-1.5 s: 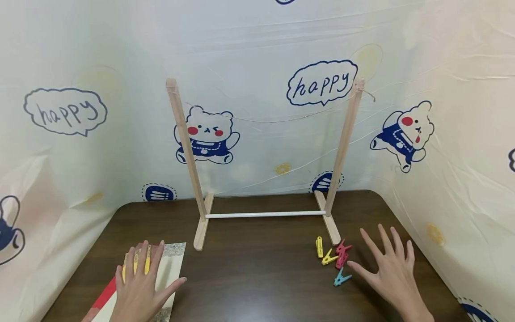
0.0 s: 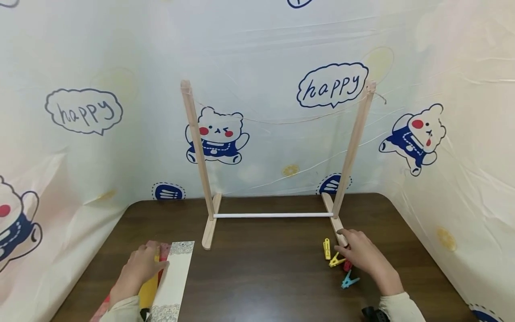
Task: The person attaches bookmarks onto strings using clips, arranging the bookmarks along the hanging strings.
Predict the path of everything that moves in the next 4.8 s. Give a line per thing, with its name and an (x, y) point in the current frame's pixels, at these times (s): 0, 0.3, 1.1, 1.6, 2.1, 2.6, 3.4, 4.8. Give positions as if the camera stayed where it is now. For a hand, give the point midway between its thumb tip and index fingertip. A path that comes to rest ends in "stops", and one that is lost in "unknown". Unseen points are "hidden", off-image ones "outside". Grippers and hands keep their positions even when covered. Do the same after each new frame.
cream bookmark with patterned ends: (174, 283) (174, 283) (177, 283) (179, 279) (176, 267) (185, 247) (180, 241) (186, 229)
red clothespin: (349, 252) (349, 252) (349, 252) (350, 253) (348, 250) (350, 231) (345, 230) (328, 218)
left hand: (155, 257) (153, 254) (173, 258) (173, 256) (166, 248) (173, 232) (167, 225) (175, 217)
right hand: (328, 242) (329, 249) (337, 256) (345, 260) (339, 252) (339, 233) (335, 232) (323, 218)

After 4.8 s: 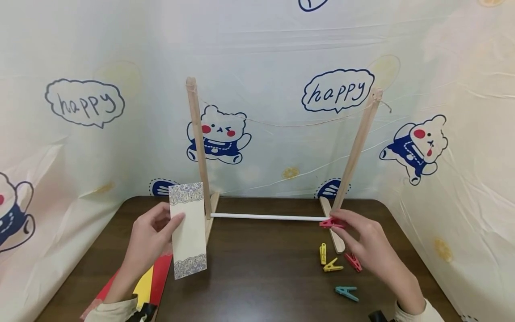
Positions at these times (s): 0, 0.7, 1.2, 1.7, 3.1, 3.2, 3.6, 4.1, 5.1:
cream bookmark with patterned ends: (188, 230) (183, 209) (184, 187) (184, 171) (186, 148) (186, 148) (184, 145) (185, 145) (196, 138)
red clothespin: (331, 224) (311, 178) (292, 154) (277, 135) (216, 91) (215, 93) (208, 95) (209, 97) (206, 94)
left hand: (174, 216) (169, 194) (171, 173) (173, 153) (180, 123) (181, 122) (178, 118) (178, 121) (160, 150)
right hand: (324, 223) (306, 181) (285, 152) (269, 131) (209, 83) (209, 83) (203, 85) (205, 85) (259, 134)

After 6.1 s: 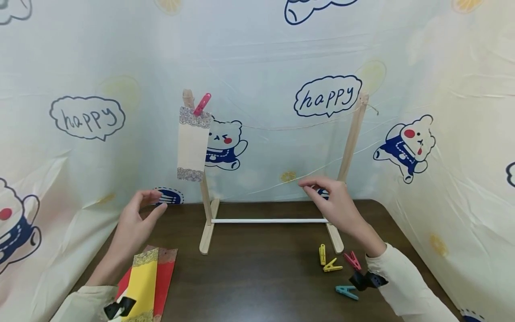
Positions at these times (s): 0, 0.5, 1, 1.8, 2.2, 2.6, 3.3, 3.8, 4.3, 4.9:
yellow bookmark with patterned ends: (142, 288) (142, 288) (142, 288) (142, 288) (142, 288) (142, 288) (153, 289) (160, 289) (161, 282) (164, 276)
left hand: (155, 199) (153, 220) (155, 240) (153, 268) (136, 266) (125, 278) (140, 281) (144, 279) (144, 265) (147, 262)
right hand: (294, 187) (313, 211) (325, 229) (342, 252) (352, 261) (360, 265) (344, 262) (341, 269) (346, 273) (339, 286)

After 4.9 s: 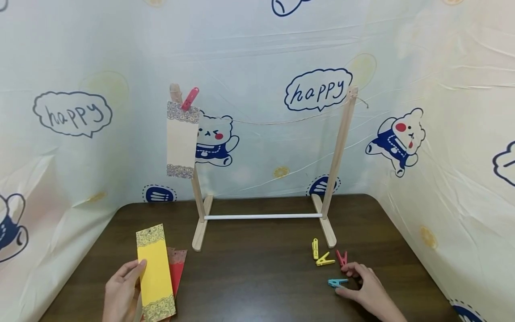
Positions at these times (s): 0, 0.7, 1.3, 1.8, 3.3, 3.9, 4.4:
yellow bookmark with patterned ends: (155, 274) (166, 275) (174, 273) (177, 262) (187, 225) (199, 208) (205, 196)
blue clothespin: (338, 283) (340, 273) (338, 264) (335, 255) (313, 213) (300, 184) (276, 158)
left hand: (138, 260) (150, 261) (160, 256) (164, 247) (174, 211) (185, 195) (191, 183)
right hand: (331, 280) (337, 276) (336, 266) (333, 258) (312, 213) (295, 184) (271, 157)

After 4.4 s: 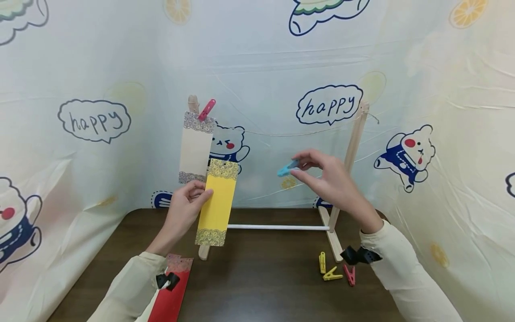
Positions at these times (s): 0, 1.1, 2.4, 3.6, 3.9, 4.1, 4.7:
yellow bookmark with patterned ends: (217, 203) (221, 179) (225, 179) (234, 172) stops
blue clothespin: (288, 168) (238, 120) (234, 139) stops
left hand: (203, 190) (207, 168) (209, 171) (194, 216) (186, 229) (186, 238) (184, 256)
right hand: (285, 167) (232, 113) (230, 127) (298, 209) (311, 224) (316, 235) (333, 263)

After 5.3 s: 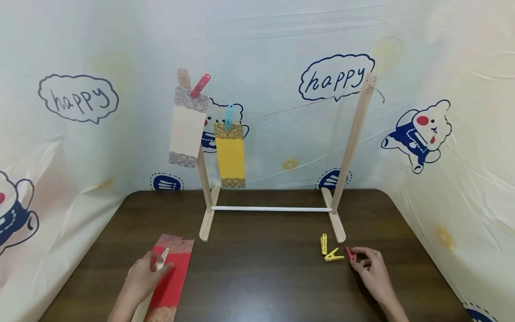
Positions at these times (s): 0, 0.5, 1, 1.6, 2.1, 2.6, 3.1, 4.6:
red bookmark with patterned ends: (171, 282) (179, 285) (183, 281) (192, 277) (192, 275) (198, 267) (210, 250) (241, 211)
red clothespin: (352, 257) (349, 255) (348, 258) (350, 254) (356, 265) (358, 260) (352, 250) (321, 194)
left hand: (158, 264) (169, 280) (175, 270) (187, 262) (185, 260) (187, 253) (202, 240) (232, 203)
right hand: (344, 256) (342, 257) (341, 262) (343, 252) (346, 257) (348, 248) (349, 240) (317, 192)

